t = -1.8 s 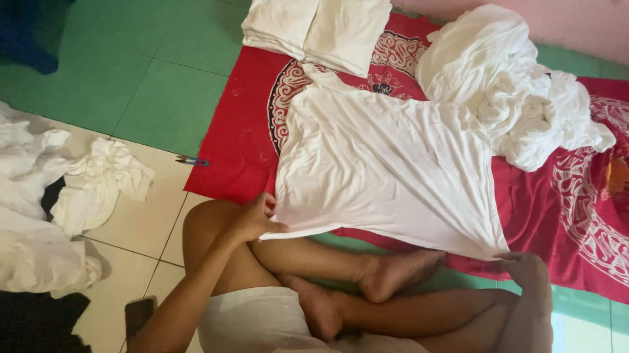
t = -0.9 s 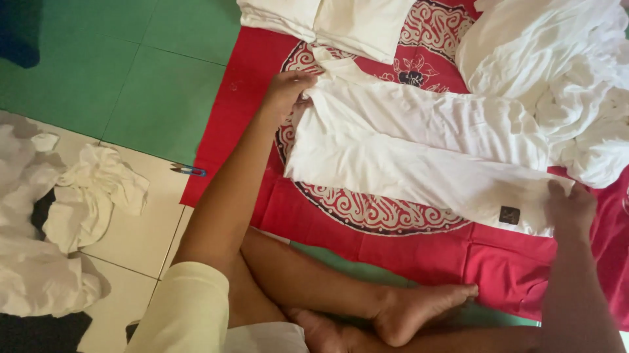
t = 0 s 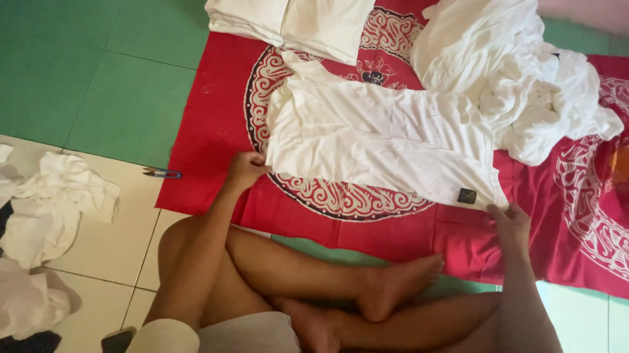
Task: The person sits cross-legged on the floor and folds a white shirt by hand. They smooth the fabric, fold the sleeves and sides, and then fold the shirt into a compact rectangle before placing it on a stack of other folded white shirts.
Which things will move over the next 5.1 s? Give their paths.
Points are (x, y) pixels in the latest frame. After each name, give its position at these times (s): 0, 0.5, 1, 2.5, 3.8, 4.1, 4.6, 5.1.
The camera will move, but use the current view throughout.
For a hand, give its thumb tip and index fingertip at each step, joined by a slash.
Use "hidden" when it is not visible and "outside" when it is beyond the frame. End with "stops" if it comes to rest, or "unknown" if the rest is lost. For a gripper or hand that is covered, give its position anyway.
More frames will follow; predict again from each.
white T-shirt with small black label: (378, 140) (379, 153) (377, 165) (380, 174) (369, 168) (369, 173) (366, 172) (361, 169)
left hand: (271, 172)/(265, 169) (257, 163)/(260, 161) (247, 179)/(246, 177) (301, 207)/(300, 178) (300, 211)/(295, 168) (291, 187)/(295, 164) (287, 171)/(288, 169) (262, 138)/(284, 161)
right hand: (489, 210)/(495, 214) (500, 218)/(503, 222) (494, 249)/(496, 241) (489, 218)/(490, 208) (475, 240)/(480, 222) (437, 219)/(435, 203) (299, 159)/(294, 149) (319, 135)/(328, 129)

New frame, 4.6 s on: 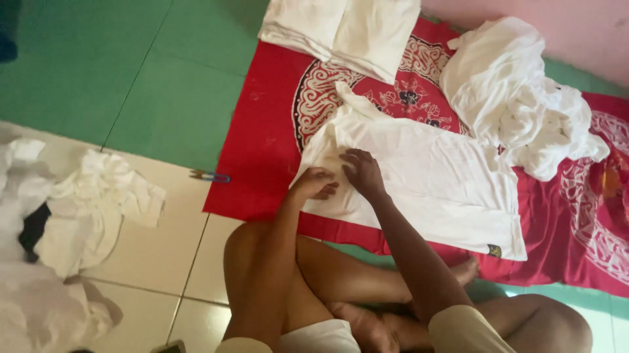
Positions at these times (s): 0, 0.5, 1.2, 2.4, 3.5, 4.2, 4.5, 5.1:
left hand: (335, 176)/(333, 174) (315, 143)/(328, 166) (329, 151)/(325, 169) (321, 201)/(321, 176) (367, 208)/(373, 174) (366, 207)/(373, 167) (365, 207)/(370, 167) (370, 206)/(371, 167)
right hand: (345, 165)/(340, 155) (369, 143)/(375, 137) (331, 204)/(332, 183) (374, 211)/(374, 199) (457, 227)/(463, 201) (461, 170)/(479, 152) (490, 155)/(508, 142) (354, 149)/(359, 123)

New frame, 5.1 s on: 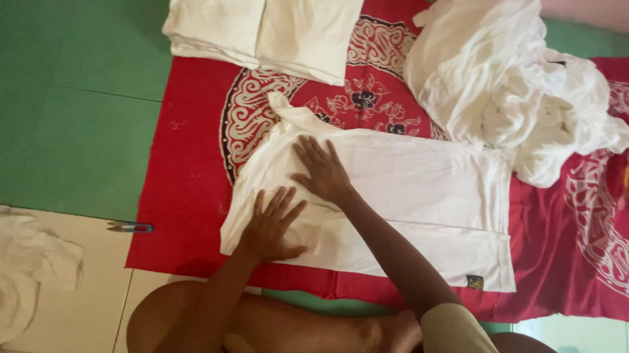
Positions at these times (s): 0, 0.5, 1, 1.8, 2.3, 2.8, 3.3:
white T-shirt with small black label: (374, 201) (369, 199) (357, 196) (360, 197) stops
right hand: (291, 177)/(295, 144) (290, 114)/(290, 89) (253, 153)/(248, 126) (294, 98)/(292, 80) (311, 90)/(313, 83) (328, 87)/(330, 70) (289, 105)/(303, 95)

